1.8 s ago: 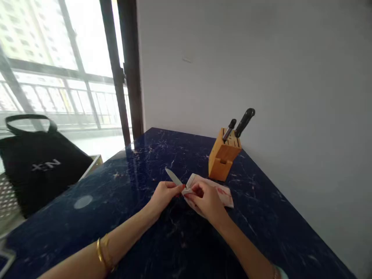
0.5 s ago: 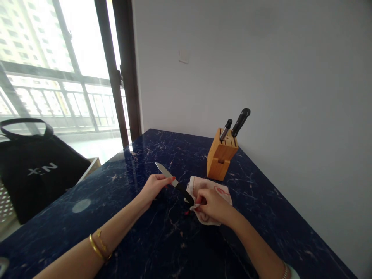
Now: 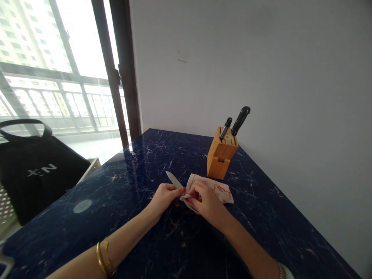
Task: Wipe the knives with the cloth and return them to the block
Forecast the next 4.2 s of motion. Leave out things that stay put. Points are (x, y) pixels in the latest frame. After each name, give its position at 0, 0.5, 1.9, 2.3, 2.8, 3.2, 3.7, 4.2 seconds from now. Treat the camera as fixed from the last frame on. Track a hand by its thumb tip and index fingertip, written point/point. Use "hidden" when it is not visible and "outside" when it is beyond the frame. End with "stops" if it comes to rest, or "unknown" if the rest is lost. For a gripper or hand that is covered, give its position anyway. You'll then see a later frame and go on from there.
small black-handled knife: (182, 188) (182, 189) (175, 180) (173, 177) (167, 172) (178, 176) (187, 172) (223, 158)
pink cloth with red pattern: (209, 193) (209, 193) (209, 197) (209, 197) (207, 200) (203, 203) stops
left hand: (187, 188)/(186, 196) (187, 188)/(186, 196) (177, 176)/(179, 180) (173, 172)/(175, 175) (165, 166)/(167, 168) (172, 171)/(175, 172) (181, 178)/(185, 170) (187, 184)/(193, 212)
right hand: (189, 197)/(190, 198) (190, 195)/(192, 197) (193, 203)/(198, 201) (189, 202)/(197, 198) (190, 214)/(196, 201) (195, 189)/(195, 183) (208, 178)/(205, 179) (247, 158)/(243, 158)

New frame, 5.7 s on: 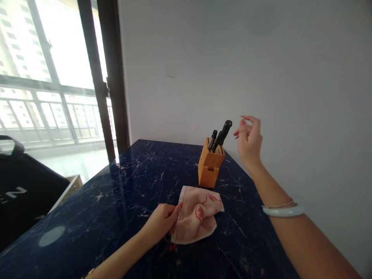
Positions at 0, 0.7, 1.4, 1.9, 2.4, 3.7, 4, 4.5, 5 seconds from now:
black-handled cleaver: (221, 142) (221, 142) (236, 125) (303, 117) (250, 177) (169, 177) (173, 177) (168, 180) (171, 186)
left hand: (182, 204)/(175, 229) (182, 210)/(170, 224) (181, 212)/(170, 225) (181, 212)/(170, 225) (183, 206)/(172, 226) (173, 192)/(176, 196) (169, 184)/(174, 196) (162, 194)/(171, 209) (168, 201)/(172, 213)
right hand: (242, 123)/(242, 117) (220, 130)/(223, 132) (245, 102)/(245, 107) outside (302, 163)/(293, 160) (195, 209)/(190, 202) (186, 239)/(187, 228) (197, 205)/(200, 209) (200, 196)/(195, 195)

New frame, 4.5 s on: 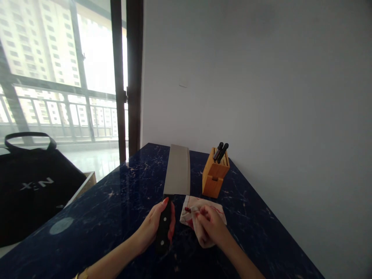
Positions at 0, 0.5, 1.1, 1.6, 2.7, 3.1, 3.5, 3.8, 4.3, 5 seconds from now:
black-handled cleaver: (174, 187) (176, 192) (174, 191) (184, 201) (177, 208) (176, 216) (177, 213) (178, 217) stops
pink cloth with red pattern: (203, 219) (196, 219) (194, 217) (205, 217) (209, 215) (205, 221) (202, 225) (203, 223) (205, 222) (210, 220)
left hand: (168, 199)/(175, 215) (172, 207)/(175, 220) (176, 212)/(177, 220) (178, 218)/(177, 227) (163, 210)/(153, 219) (164, 220)/(153, 228) (168, 225)/(157, 233) (169, 228)/(156, 237) (167, 226)/(156, 235) (164, 228)/(159, 232)
right hand: (200, 215)/(202, 219) (203, 206)/(198, 204) (205, 203)/(200, 202) (216, 198)/(216, 198) (226, 192)/(227, 195) (208, 200)/(209, 203) (183, 209)/(182, 211) (194, 203)/(193, 205) (199, 199)/(198, 202) (210, 199)/(207, 199)

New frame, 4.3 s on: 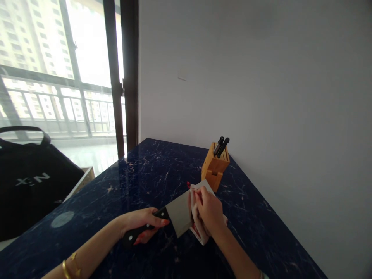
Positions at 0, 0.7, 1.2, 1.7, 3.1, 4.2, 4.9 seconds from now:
black-handled cleaver: (176, 212) (175, 211) (175, 211) (171, 200) (180, 208) stops
pink cloth with red pattern: (203, 215) (209, 213) (206, 212) (221, 203) (212, 228) (206, 230) (203, 233)
left hand: (166, 220)/(155, 228) (164, 221)/(158, 225) (164, 222)/(158, 225) (156, 211)/(151, 215) (167, 221)/(158, 228) (168, 224)/(161, 229) (168, 225)/(164, 231)
right hand: (198, 193)/(198, 197) (209, 193)/(206, 193) (206, 192)/(204, 192) (237, 178)/(235, 174) (183, 209)/(179, 208) (178, 210)/(173, 205) (179, 211)/(174, 209)

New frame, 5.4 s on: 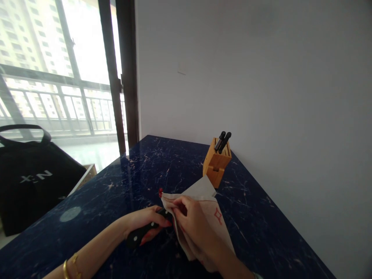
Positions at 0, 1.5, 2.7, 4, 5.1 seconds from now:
pink cloth with red pattern: (203, 229) (214, 231) (203, 230) (205, 234) (216, 231)
right hand: (177, 208)/(173, 207) (198, 199)/(197, 199) (177, 208)/(172, 207) (182, 218)/(176, 217) (203, 198)/(203, 198)

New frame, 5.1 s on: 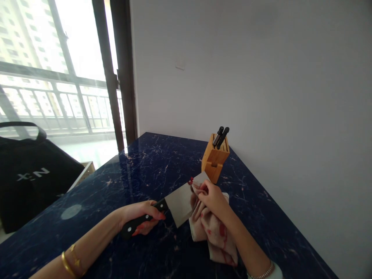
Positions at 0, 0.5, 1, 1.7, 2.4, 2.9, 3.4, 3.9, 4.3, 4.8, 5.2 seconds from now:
pink cloth with red pattern: (214, 223) (211, 220) (207, 222) (202, 225) (202, 228) (209, 230) (210, 229) (214, 223) (214, 223) (214, 224) (210, 226)
right hand: (201, 192)/(201, 193) (197, 189)/(194, 187) (180, 198)/(178, 200) (173, 204)/(172, 207) (179, 209)/(177, 210) (189, 211)/(189, 212) (194, 201)/(194, 202) (210, 185)/(210, 186) (213, 184)/(213, 185) (215, 184)/(214, 185) (191, 202)/(187, 202)

